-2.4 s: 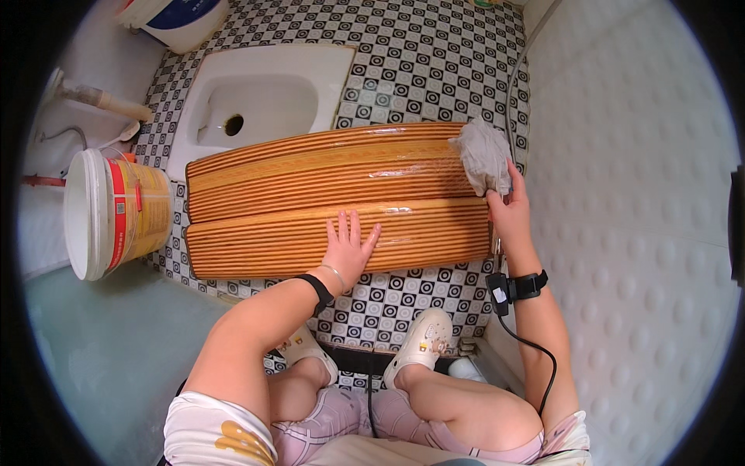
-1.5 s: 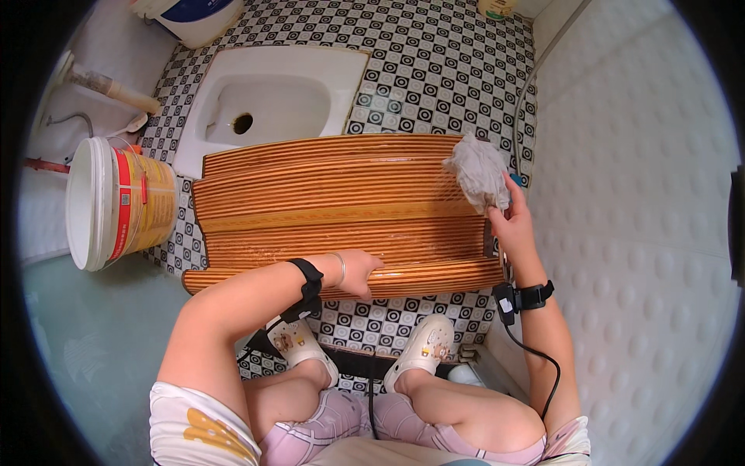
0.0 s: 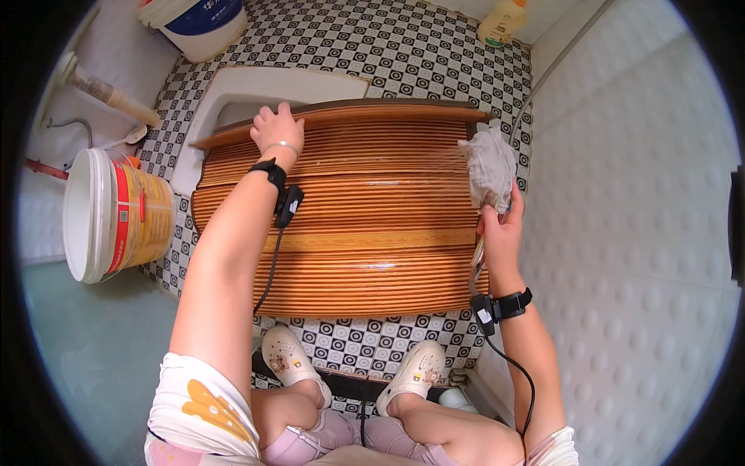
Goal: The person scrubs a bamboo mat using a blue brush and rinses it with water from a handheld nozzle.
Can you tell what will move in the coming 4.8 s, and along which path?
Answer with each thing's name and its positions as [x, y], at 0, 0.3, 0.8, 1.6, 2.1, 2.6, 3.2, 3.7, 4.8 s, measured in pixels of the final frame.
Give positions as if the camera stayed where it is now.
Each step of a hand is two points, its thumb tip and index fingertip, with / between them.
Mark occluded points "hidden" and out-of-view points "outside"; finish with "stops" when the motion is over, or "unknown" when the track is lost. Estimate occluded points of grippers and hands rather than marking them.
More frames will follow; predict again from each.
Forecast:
cloth-wrapped shower nozzle: [490, 167] [475, 169] [461, 187] [456, 193] [445, 182] [402, 197] [399, 188] [310, 144] [357, 149]
left hand: [302, 123]/[290, 110] [334, 197]/[330, 177] [332, 180]/[319, 166] [336, 199]/[315, 193] [315, 194]/[306, 178] [337, 314]/[343, 254] [343, 291]/[332, 261] [318, 249]/[299, 216] [233, 200]/[209, 200]
right hand: [487, 207]/[510, 180] [474, 208]/[494, 178] [465, 225]/[482, 193] [462, 235]/[478, 199] [447, 223]/[467, 185] [416, 237]/[425, 197] [415, 228]/[422, 184] [327, 191]/[337, 144] [361, 187]/[380, 153]

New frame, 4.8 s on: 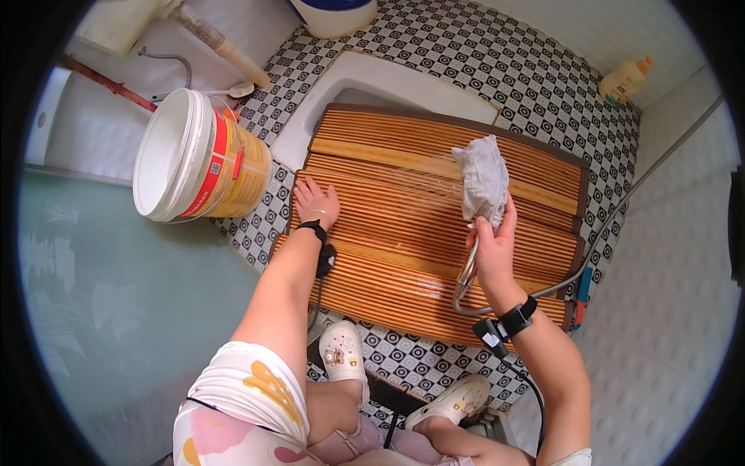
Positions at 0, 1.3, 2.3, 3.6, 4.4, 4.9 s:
striped bamboo mat: [428, 225] [460, 218] [444, 231] stops
cloth-wrapped shower nozzle: [484, 181] [615, 236] [576, 243] [502, 229] [474, 169] [443, 154]
blue scrub brush: [583, 287] [583, 287] [583, 287] [583, 287] [591, 287] [572, 217]
left hand: [335, 185]/[308, 177] [461, 291]/[482, 259] [427, 330]/[443, 314] [431, 246]/[423, 236] [488, 199]/[448, 171] [455, 186]/[416, 153]
right hand: [480, 218]/[504, 190] [609, 275]/[631, 247] [580, 287]/[593, 251] [501, 266]/[527, 235] [578, 290]/[591, 274] [566, 237]/[574, 221]

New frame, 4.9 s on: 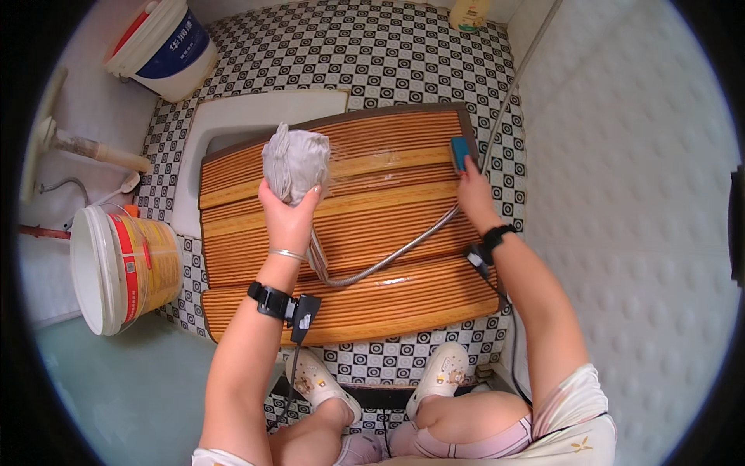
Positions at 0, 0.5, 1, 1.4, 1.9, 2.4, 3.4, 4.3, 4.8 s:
cloth-wrapped shower nozzle: [294, 163] [268, 148] [287, 120] [338, 120] [405, 108] [430, 142] [407, 197] [272, 201] [360, 163]
blue scrub brush: [461, 155] [372, 119] [383, 135] [391, 147] [453, 168] [492, 181] [434, 244] [358, 186] [313, 210]
left hand: [315, 187]/[273, 174] [292, 165]/[251, 157] [305, 140]/[267, 126] [350, 149]/[311, 123] [417, 140]/[378, 112] [440, 173]/[404, 152] [419, 218]/[391, 201] [294, 211]/[269, 212] [347, 178]/[357, 169]
right hand: [465, 177]/[468, 158] [395, 146]/[392, 133] [344, 148]/[339, 141] [419, 169]/[417, 153] [464, 188]/[463, 173] [484, 206]/[487, 192] [446, 251]/[441, 240] [378, 204]/[382, 187] [358, 191]/[391, 161]

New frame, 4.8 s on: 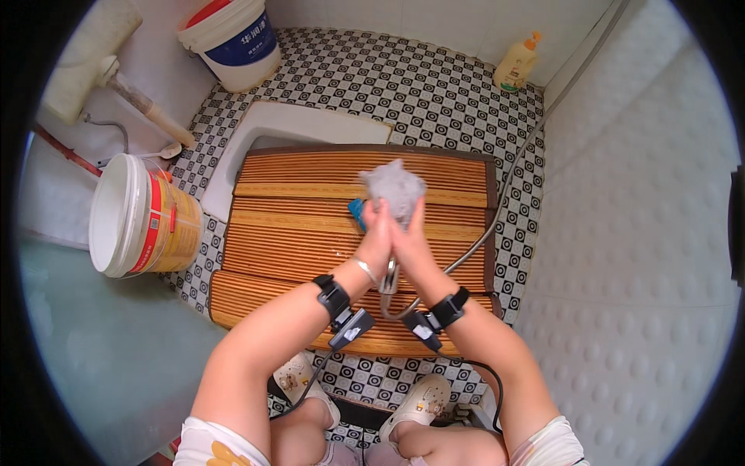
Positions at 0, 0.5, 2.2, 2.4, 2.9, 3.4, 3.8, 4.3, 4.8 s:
striped bamboo mat: [355, 247] [355, 247] [355, 247] [355, 247] [360, 250] [355, 228] stops
cloth-wrapped shower nozzle: [395, 191] [453, 194] [401, 204] [409, 202] [436, 219] [440, 219] [472, 154] [415, 162] [391, 111]
blue scrub brush: [357, 212] [362, 212] [340, 220] [317, 202] [310, 173] [309, 101] [358, 204] [315, 210] [290, 235]
left hand: [381, 201]/[391, 196] [401, 238]/[375, 209] [329, 239]/[335, 212] [314, 221]/[309, 214] [316, 185]/[312, 191] [331, 116]/[327, 125] [355, 221]/[342, 219] [308, 227]/[304, 213] [288, 255]/[282, 239]
right hand: [388, 214]/[421, 196] [457, 228]/[484, 194] [396, 232]/[422, 215] [401, 231]/[428, 216] [419, 243]/[445, 231] [431, 245]/[458, 230] [458, 179]/[479, 169] [409, 188]/[433, 170] [379, 138]/[405, 124]

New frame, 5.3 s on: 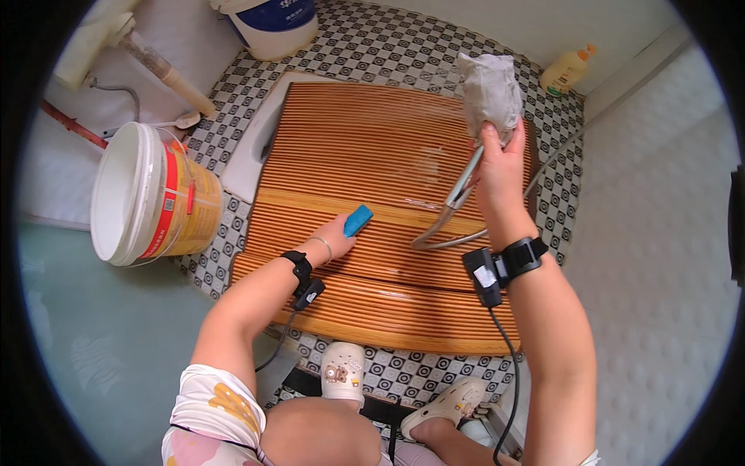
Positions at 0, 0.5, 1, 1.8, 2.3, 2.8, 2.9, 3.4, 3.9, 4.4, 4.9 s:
striped bamboo mat: [390, 216] [390, 216] [390, 216] [390, 216] [390, 216] [390, 216] [390, 216] [390, 216] [390, 216] [390, 216] [373, 219]
cloth-wrapped shower nozzle: [491, 97] [618, 146] [603, 164] [496, 238] [493, 241] [501, 242] [508, 242] [535, 188] [526, 194] [443, 189] [422, 188]
blue scrub brush: [357, 221] [411, 237] [414, 254] [382, 240] [399, 270] [431, 317] [431, 322] [427, 310] [312, 180] [248, 196] [221, 200]
left hand: [354, 240]/[348, 216] [405, 253]/[403, 232] [403, 270]/[404, 251] [364, 247]/[376, 225] [390, 286]/[400, 255] [395, 353]/[429, 326] [399, 343]/[427, 328] [408, 342]/[431, 316] [316, 199]/[300, 194] [258, 206]/[250, 206] [237, 203]/[241, 215]
right hand: [489, 123]/[505, 106] [613, 163]/[627, 155] [602, 196]/[617, 174] [508, 269]/[521, 235] [502, 272]/[517, 239] [509, 273]/[525, 243] [514, 272]/[530, 242] [534, 225]/[554, 197] [524, 228]/[541, 202] [451, 225]/[468, 193] [433, 225]/[448, 192]

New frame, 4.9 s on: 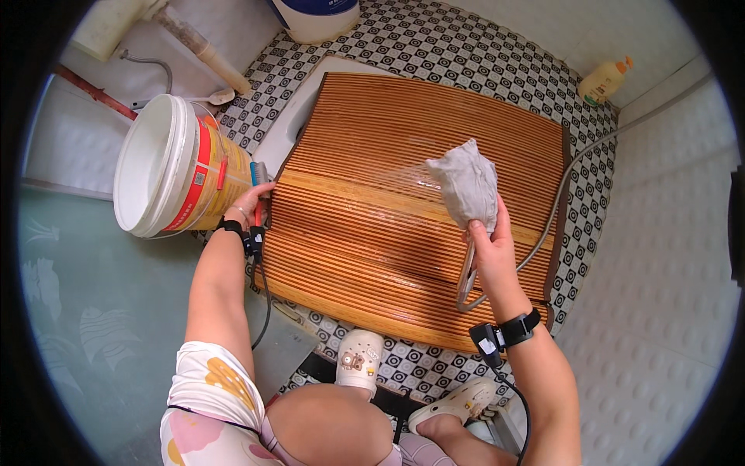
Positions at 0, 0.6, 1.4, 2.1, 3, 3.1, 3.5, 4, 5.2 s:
striped bamboo mat: [410, 210] [416, 220] [429, 223] [426, 245] [426, 247] [429, 250] [427, 257] [433, 281] [447, 230]
cloth-wrapped shower nozzle: [467, 184] [520, 186] [564, 225] [589, 234] [565, 222] [567, 230] [573, 236] [579, 243] [611, 221]
blue scrub brush: [258, 176] [271, 173] [460, 260] [446, 327] [457, 167] [460, 172] [449, 172] [444, 212] [461, 179]
left hand: [276, 180]/[278, 192] [277, 190]/[276, 199] [438, 258]/[446, 241] [424, 314]/[429, 305] [444, 177]/[449, 160] [441, 177]/[445, 162] [437, 187]/[432, 178] [426, 225]/[422, 214] [445, 189]/[448, 176]
right hand: [475, 221]/[492, 192] [519, 219]/[537, 191] [569, 258]/[586, 227] [598, 270]/[613, 231] [570, 260]/[591, 229] [569, 266]/[590, 235] unknown

